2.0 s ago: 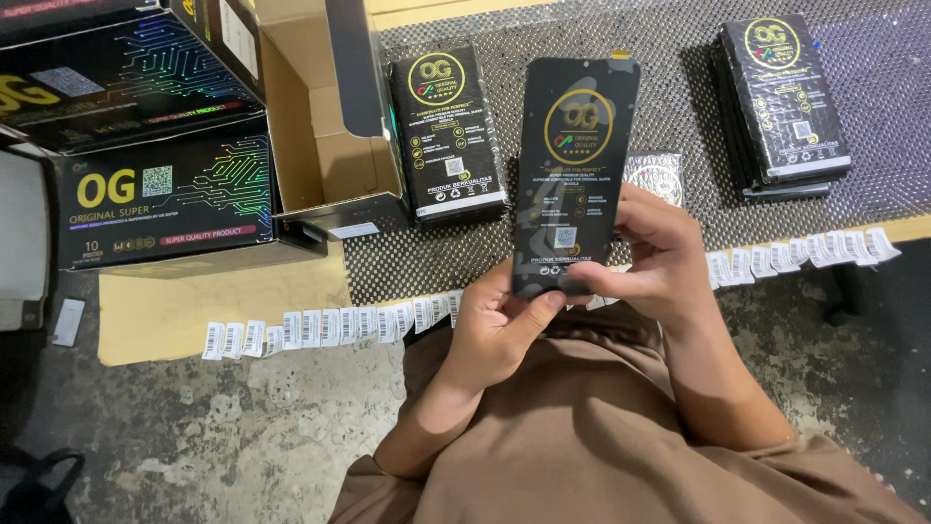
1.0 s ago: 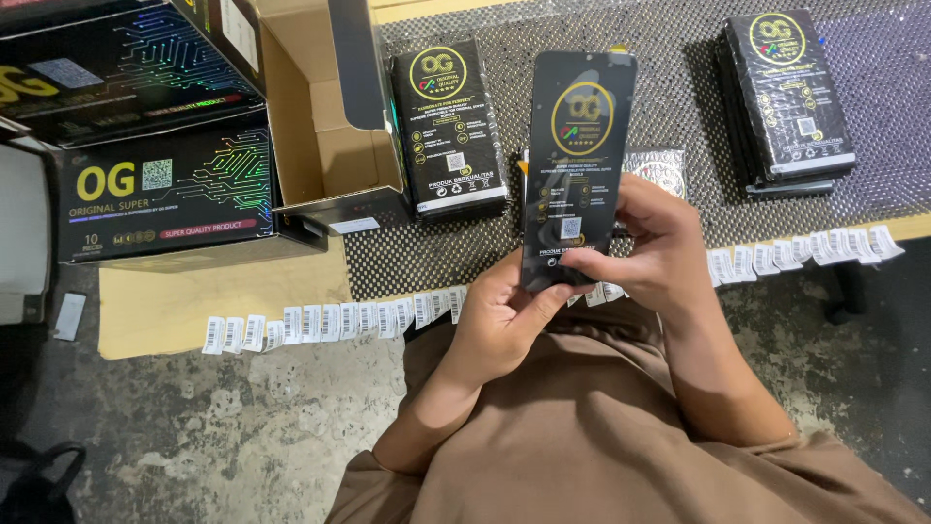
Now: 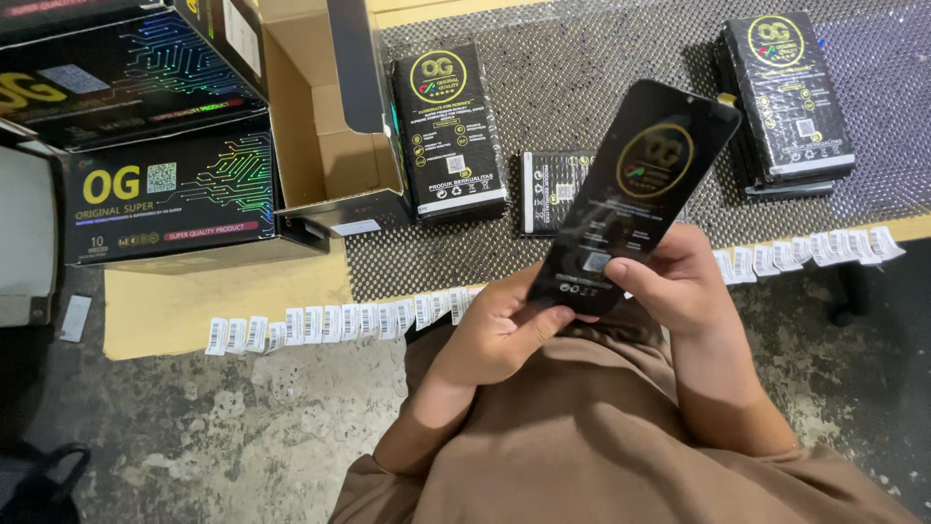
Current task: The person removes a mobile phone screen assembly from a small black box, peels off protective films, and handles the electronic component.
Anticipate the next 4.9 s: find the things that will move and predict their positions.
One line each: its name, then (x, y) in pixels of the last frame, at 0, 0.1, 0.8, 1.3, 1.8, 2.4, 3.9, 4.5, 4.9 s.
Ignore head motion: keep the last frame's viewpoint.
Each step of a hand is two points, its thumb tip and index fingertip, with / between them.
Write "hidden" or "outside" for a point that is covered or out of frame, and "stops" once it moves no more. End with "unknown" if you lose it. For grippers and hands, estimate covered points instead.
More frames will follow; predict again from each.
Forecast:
phone screen assembly: (628, 201) (637, 196) (642, 189) (627, 199) (631, 203) (623, 210) (582, 244) (595, 236) (597, 236)
left hand: (574, 310)/(589, 284) (568, 302)/(576, 261) (492, 262)/(564, 231) (571, 288)/(556, 229) (544, 264)/(558, 237) (541, 264)/(560, 234) (532, 278)/(546, 249) (544, 274)/(557, 234) (550, 287)/(557, 229)
right hand: (603, 267)/(599, 254) (603, 264)/(603, 259) (605, 254)/(604, 249) (591, 262)/(596, 260) (593, 263)/(603, 270) (590, 268)/(603, 269) (575, 291)/(586, 293) stops

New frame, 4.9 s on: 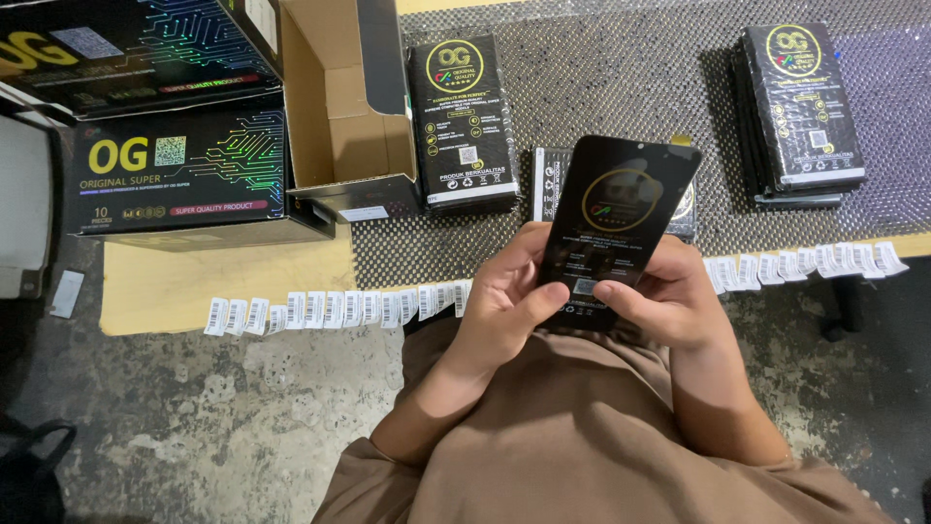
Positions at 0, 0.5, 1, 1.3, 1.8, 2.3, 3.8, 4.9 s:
phone screen assembly: (611, 234) (600, 226) (589, 225) (598, 232) (597, 234) (570, 213) (670, 221) (639, 238)
left hand: (561, 283)/(570, 225) (556, 271)/(570, 211) (540, 247)/(562, 215) (545, 250)/(569, 232) (544, 251)/(567, 233) (519, 239)/(537, 205) (604, 303)/(563, 204) (588, 270)/(559, 221)
right hand: (588, 285)/(601, 290) (590, 272)/(593, 272) (586, 268)/(587, 263) (607, 229)/(608, 223) (569, 249)/(596, 214) (562, 262)/(569, 232) (650, 237)/(661, 206) (622, 254)/(637, 220)

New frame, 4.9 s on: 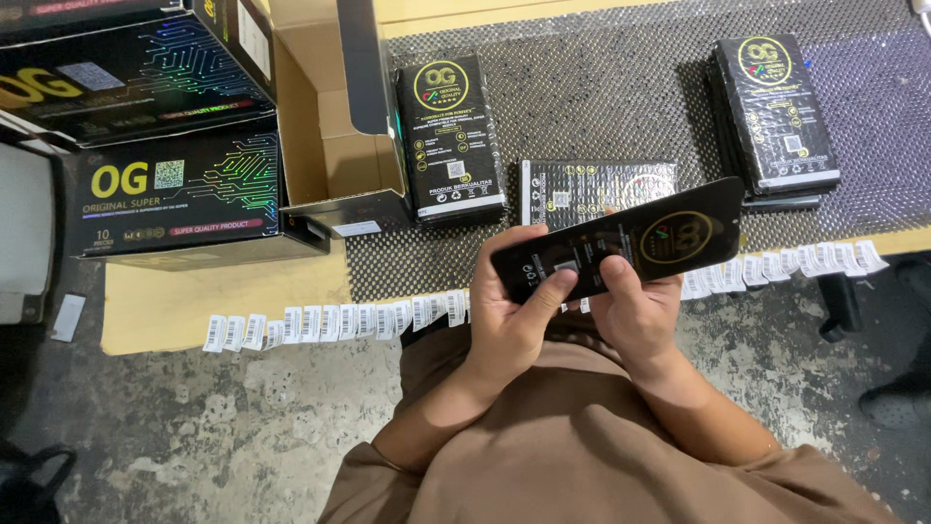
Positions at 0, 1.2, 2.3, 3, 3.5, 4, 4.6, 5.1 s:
phone screen assembly: (618, 245) (616, 236) (613, 248) (608, 253) (629, 240) (623, 250) (598, 265) (584, 278)
left hand: (570, 277)/(541, 230) (574, 308)/(553, 219) (577, 294)/(557, 235) (533, 276)/(560, 238) (533, 266)/(566, 232) (565, 272)/(571, 242) (572, 292)/(566, 244) (567, 279)/(562, 252)
right hand: (604, 260)/(617, 227) (611, 242)/(620, 218) (584, 283)/(589, 256) (586, 276)/(588, 270) (617, 252)/(622, 232) (598, 266)/(608, 249) (611, 246)/(586, 256) (598, 257)/(572, 263)

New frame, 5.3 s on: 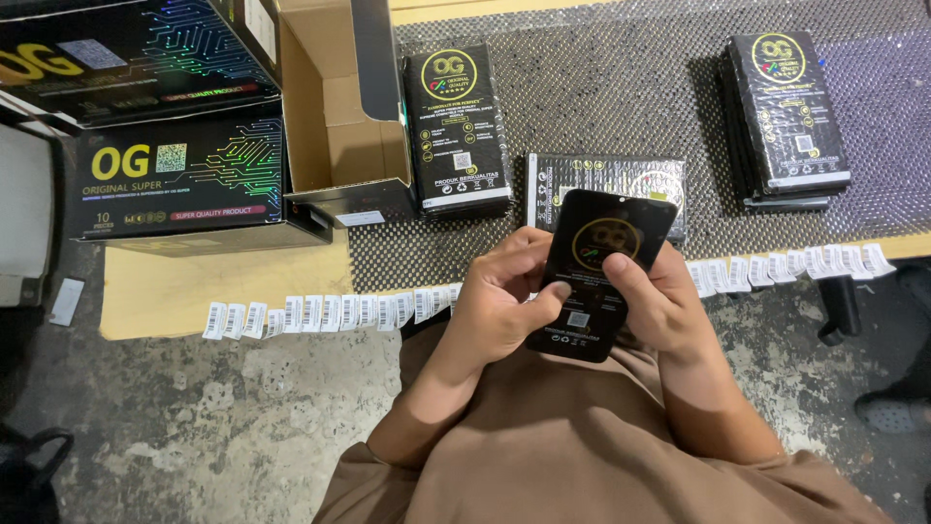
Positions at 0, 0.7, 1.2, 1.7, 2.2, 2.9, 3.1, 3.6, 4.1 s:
phone screen assembly: (598, 275) (619, 265) (613, 266) (611, 265) (617, 259) (618, 271) (620, 272) (617, 275) (608, 273)
left hand: (573, 285)/(574, 249) (598, 289)/(585, 225) (585, 281)/(574, 215) (570, 273)/(572, 221) (540, 256)/(577, 221) (592, 301)/(595, 253) (591, 302)/(596, 253) (591, 306)/(598, 251) (586, 305)/(588, 250)
right hand: (615, 256)/(589, 259) (639, 254)/(616, 247) (631, 252)/(607, 245) (629, 252)/(606, 244) (637, 245)/(612, 247) (601, 246)/(622, 251) (613, 242)/(638, 264) (649, 213)/(632, 250) (619, 258)/(608, 242)

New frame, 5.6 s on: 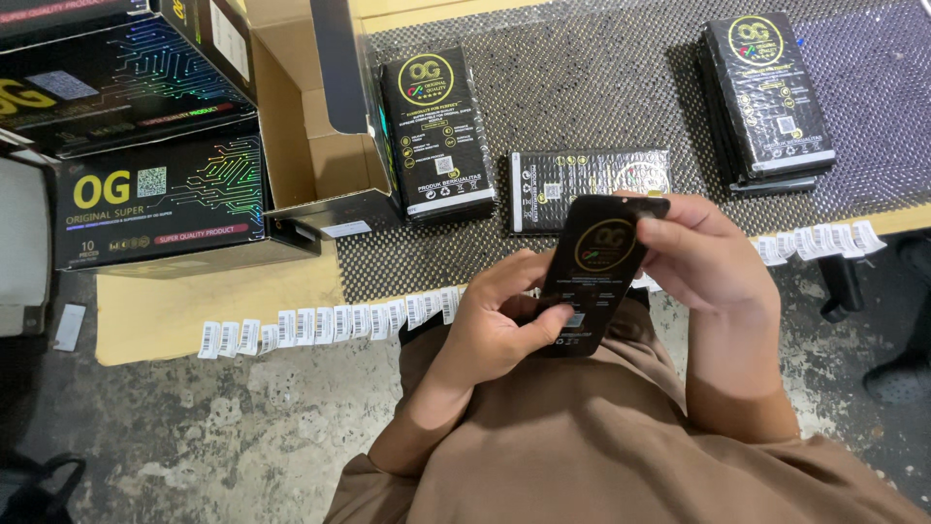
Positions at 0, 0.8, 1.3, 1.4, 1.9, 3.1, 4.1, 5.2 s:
phone screen assembly: (594, 275) (598, 278) (571, 257) (553, 235) (554, 179) (482, 189) (497, 201) (547, 216)
left hand: (568, 308)/(576, 256) (570, 313)/(578, 258) (561, 292)/(554, 232) (547, 277)/(529, 212) (543, 273)/(483, 188) (506, 320)/(483, 211) (510, 316)/(481, 198) (538, 327)/(541, 217)
right hand: (643, 230)/(622, 237) (662, 221)/(659, 254) (694, 195)/(587, 203) (629, 252)/(577, 233) (558, 268)/(550, 232) (572, 357)/(559, 351) (672, 332)/(641, 328) (890, 230)/(867, 257)

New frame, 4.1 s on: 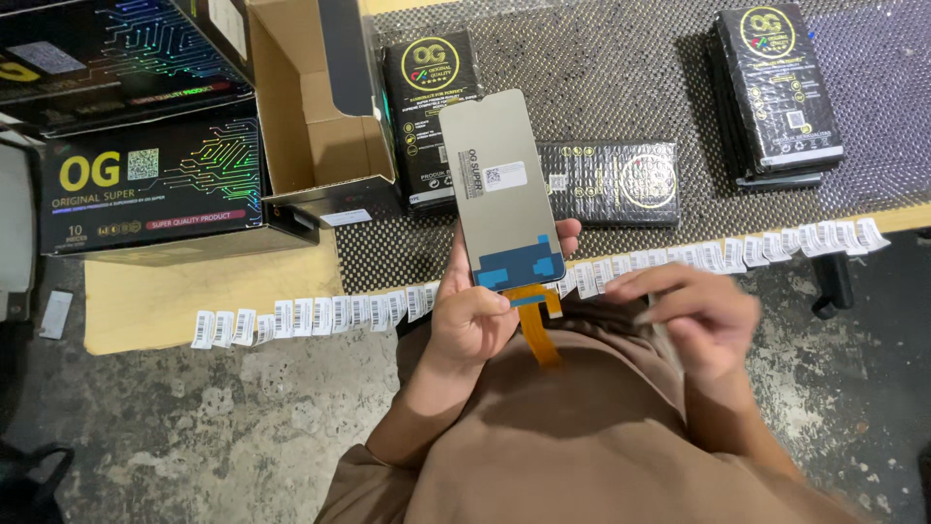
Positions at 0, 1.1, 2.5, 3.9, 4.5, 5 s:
phone screen assembly: (502, 192) (554, 208) (553, 224) (559, 234) (578, 239) (552, 236)
white barcode sticker: (871, 236) (875, 229) (605, 208) (586, 210) (608, 207) (575, 209)
left hand: (513, 309)/(486, 188) (543, 321)/(548, 209) (550, 313)/(552, 227) (556, 321)/(558, 225) (547, 342)/(589, 254) (539, 338)/(570, 250)
right hand: (677, 329)/(644, 324) (891, 229)/(868, 256) (578, 208)/(620, 221) (554, 212)/(623, 213) (567, 207)/(666, 144) (584, 219)/(660, 149)

